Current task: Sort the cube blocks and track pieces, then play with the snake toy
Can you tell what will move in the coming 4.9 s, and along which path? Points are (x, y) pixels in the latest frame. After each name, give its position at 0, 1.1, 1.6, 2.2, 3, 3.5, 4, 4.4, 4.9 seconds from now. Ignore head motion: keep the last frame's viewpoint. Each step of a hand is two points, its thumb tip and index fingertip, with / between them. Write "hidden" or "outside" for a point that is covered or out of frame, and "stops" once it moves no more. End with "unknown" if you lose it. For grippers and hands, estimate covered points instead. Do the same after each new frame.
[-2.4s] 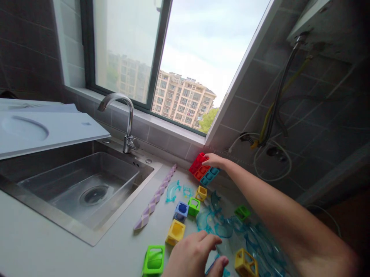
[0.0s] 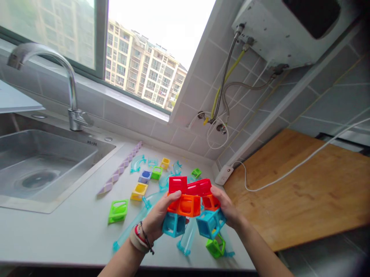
red, orange and blue cube block assembly: (192, 206) (167, 188) (162, 184) (167, 185) (161, 184) (157, 183) (161, 185) (159, 185) (165, 190)
orange cube block: (210, 202) (201, 184) (185, 205) (192, 200) (206, 169) (205, 170) stops
left hand: (182, 191)/(188, 190) (166, 182)/(166, 177) (162, 179)/(163, 174) (168, 183)/(162, 173) (162, 179)/(157, 170) (156, 176)/(160, 172) (158, 179)/(163, 176) (152, 178)/(163, 178) (161, 185)/(165, 179)
right hand: (212, 187)/(202, 188) (201, 179)/(201, 175) (182, 210)/(188, 197) (194, 197)/(191, 194) (204, 165)/(206, 164) (194, 164)/(193, 162) (182, 188)/(181, 179) (188, 186)/(189, 180) (185, 189)/(184, 187)

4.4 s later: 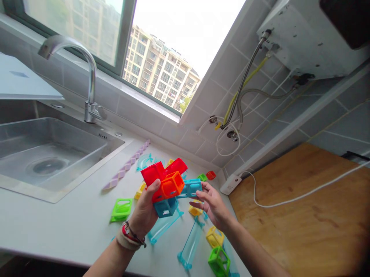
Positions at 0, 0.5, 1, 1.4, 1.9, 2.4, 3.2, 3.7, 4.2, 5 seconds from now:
red, orange and blue cube block assembly: (166, 187) (173, 193) (164, 187) (160, 185) (163, 187) (158, 185) (156, 184) (157, 185) (152, 184) (148, 182)
blue cube block: hidden hidden hidden (189, 191) (185, 196) (206, 167) (193, 166) stops
blue cube block: hidden hidden hidden hidden hidden hidden hidden (172, 195) (172, 188) (188, 164)
left hand: (162, 180)/(171, 180) (171, 188)/(174, 181) (162, 175)/(167, 172) (156, 172)/(158, 168) (164, 177)/(157, 169) (154, 172)/(153, 164) (154, 171)/(153, 164) (150, 171)/(160, 171) unknown
right hand: (197, 192)/(197, 186) (193, 195)/(191, 193) (189, 190)/(187, 192) (187, 192)/(189, 188) (179, 202)/(188, 196) (205, 167)/(206, 163) (185, 158)/(186, 157) (174, 192)/(182, 197) (177, 189)/(181, 188) (192, 164)/(192, 161)

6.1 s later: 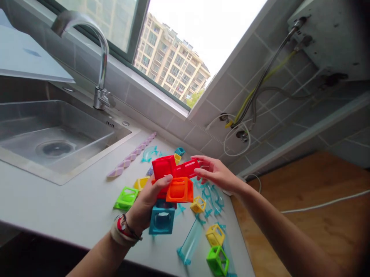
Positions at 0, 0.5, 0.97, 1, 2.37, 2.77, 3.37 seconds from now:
red, orange and blue cube block assembly: (171, 190) (171, 190) (171, 190) (171, 189) (168, 188) (167, 185) (158, 180)
red cube block: (192, 168) (215, 186) (238, 225) (237, 225) stops
red cube block: hidden hidden (186, 172) (186, 171) (238, 202) (225, 179) (176, 144)
red cube block: hidden hidden hidden hidden (167, 167) (162, 165) (151, 161)
right hand: (196, 172)/(191, 159) (219, 188)/(211, 176) (244, 236)/(237, 218) (244, 238)/(237, 218) (233, 202)/(237, 202) (223, 177)/(225, 174) (176, 144)/(178, 142)

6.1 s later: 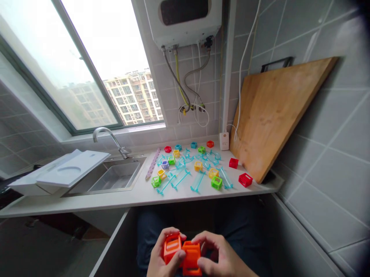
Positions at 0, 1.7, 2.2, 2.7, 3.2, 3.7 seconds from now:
orange cube block: (191, 258) (186, 179) stops
orange cube block: (172, 249) (184, 237) (157, 200) (145, 186) (151, 179) (151, 179)
blue cube block: hidden hidden (154, 228) (131, 205) (170, 224) (189, 224)
right hand: (198, 265)/(192, 244) (185, 253)/(182, 245) (193, 211)/(189, 211) (196, 213)/(193, 218) (185, 233)/(180, 219) (193, 226)/(190, 226)

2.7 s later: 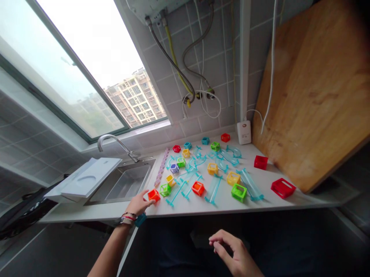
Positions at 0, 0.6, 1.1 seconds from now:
blue cube block: (140, 220) (180, 261) (205, 260)
left hand: (153, 200)/(150, 192) (171, 216)/(178, 220) (216, 275)/(215, 246)
right hand: (214, 244)/(210, 248) outside/(193, 251) (211, 260)/(207, 257)

